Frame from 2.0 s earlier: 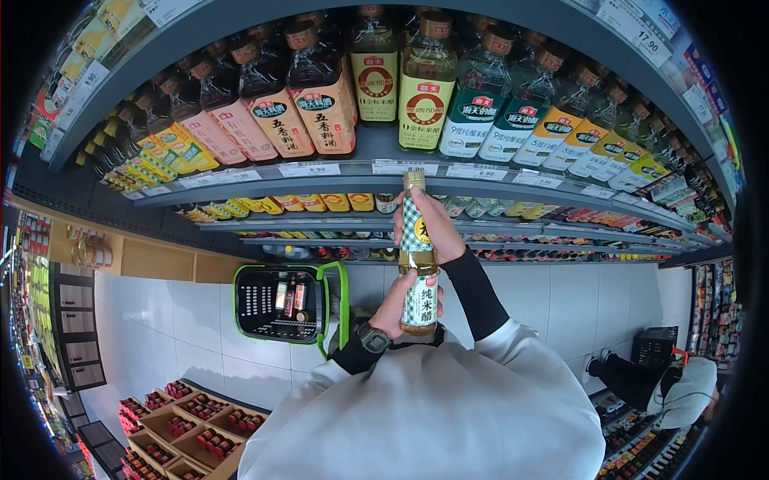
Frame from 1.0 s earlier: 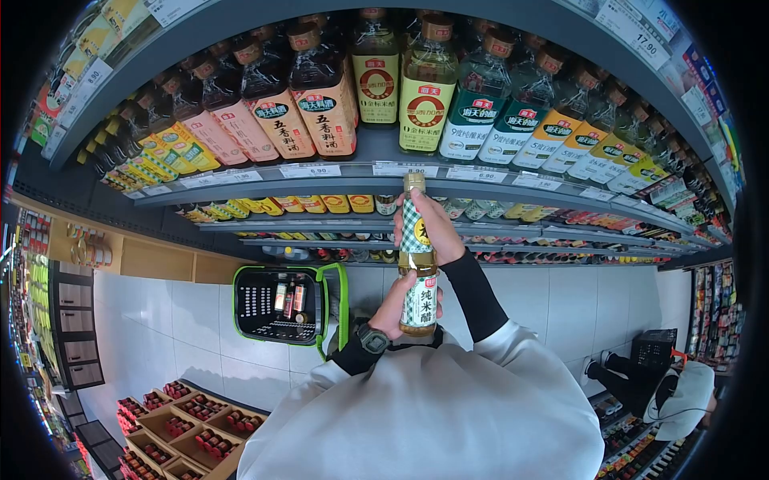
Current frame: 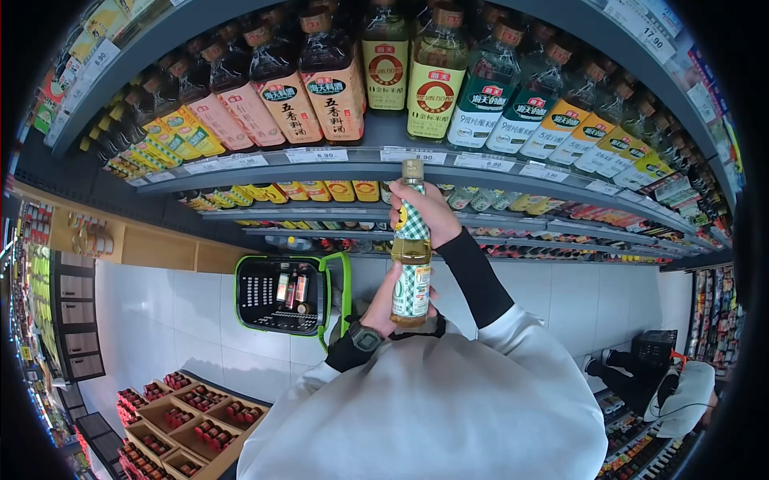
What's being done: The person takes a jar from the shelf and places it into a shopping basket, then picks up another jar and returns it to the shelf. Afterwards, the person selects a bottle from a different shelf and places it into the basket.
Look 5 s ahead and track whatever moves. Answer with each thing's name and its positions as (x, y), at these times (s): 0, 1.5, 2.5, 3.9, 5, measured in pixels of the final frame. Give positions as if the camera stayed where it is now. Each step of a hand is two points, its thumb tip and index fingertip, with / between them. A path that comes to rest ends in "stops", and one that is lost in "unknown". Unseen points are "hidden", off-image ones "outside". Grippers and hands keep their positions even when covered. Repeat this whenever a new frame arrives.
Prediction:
rice vinegar bottle with green checkered label: (412, 246) (417, 264) (332, 301) (260, 337) (307, 295)
black shopping basket with green handles: (282, 294) (282, 294) (282, 294) (289, 299) (312, 288)
left hand: (389, 257)/(431, 269) (386, 272)/(439, 295) (367, 319)/(338, 294) (279, 342)/(276, 343) (296, 326)/(290, 327)
right hand: (395, 182)/(396, 191) (402, 200)/(402, 207) (346, 244)/(357, 251) (275, 341)/(272, 336) (320, 306)/(317, 307)

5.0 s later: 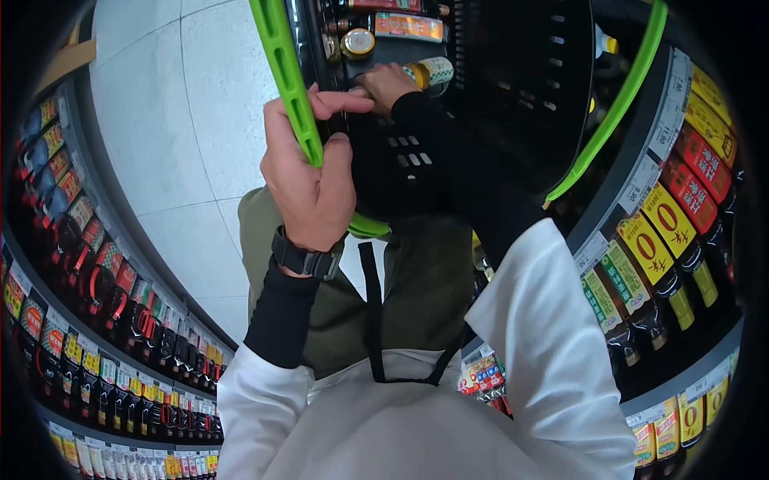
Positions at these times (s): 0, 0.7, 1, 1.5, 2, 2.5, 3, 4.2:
rice vinegar bottle with green checkered label: (415, 77) (408, 68) (405, 68) (403, 67) (409, 60) (403, 59) (415, 73) (415, 73)
black shopping basket with green handles: (439, 102) (430, 83) (424, 79) (420, 75) (424, 74) (418, 69) (481, 18) hidden
left hand: (337, 137)/(325, 104) (331, 139)/(314, 100) (332, 137)/(316, 98) (329, 136)/(315, 93) (324, 132)/(316, 89) (322, 131)/(318, 89) (339, 140)/(334, 125) outside
right hand: (368, 101)/(363, 88) (369, 92)/(365, 78) (368, 83)/(363, 74) (367, 80)/(367, 76) (372, 70)/(367, 57) (370, 63)/(371, 59) (489, 200)/(510, 203) (387, 445)/(382, 440)

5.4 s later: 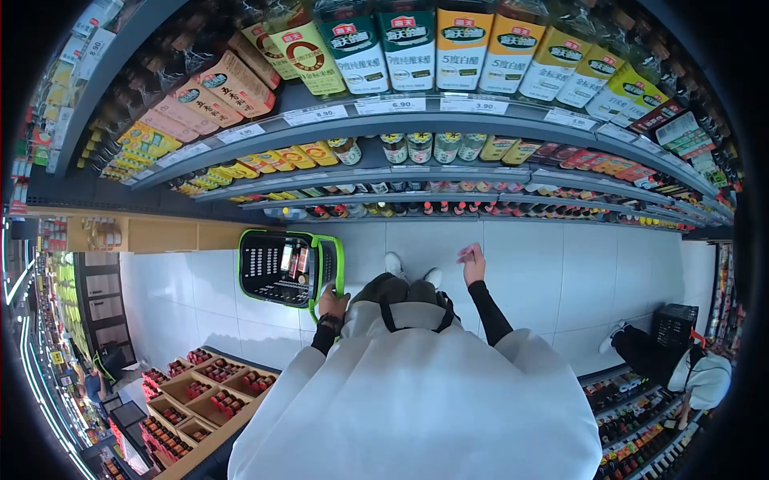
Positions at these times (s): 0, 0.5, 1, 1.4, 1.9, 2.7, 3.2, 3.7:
black shopping basket with green handles: (281, 268) (265, 258) (261, 255) (261, 255) (258, 258) (243, 257) (232, 264) (227, 262)
left hand: (349, 295)/(333, 286) (345, 269)/(341, 264) (333, 264)/(334, 262) (329, 254)/(328, 254) (328, 254)/(327, 253) (347, 335)/(348, 341) (357, 312)/(356, 314) (364, 308)/(362, 305)
right hand: (469, 252)/(467, 251) (470, 167)/(469, 153) (459, 137)/(467, 138) (459, 140)/(473, 137) (458, 149)/(464, 142) (383, 220)/(387, 218) (320, 259)/(309, 252) (298, 260)/(292, 255)

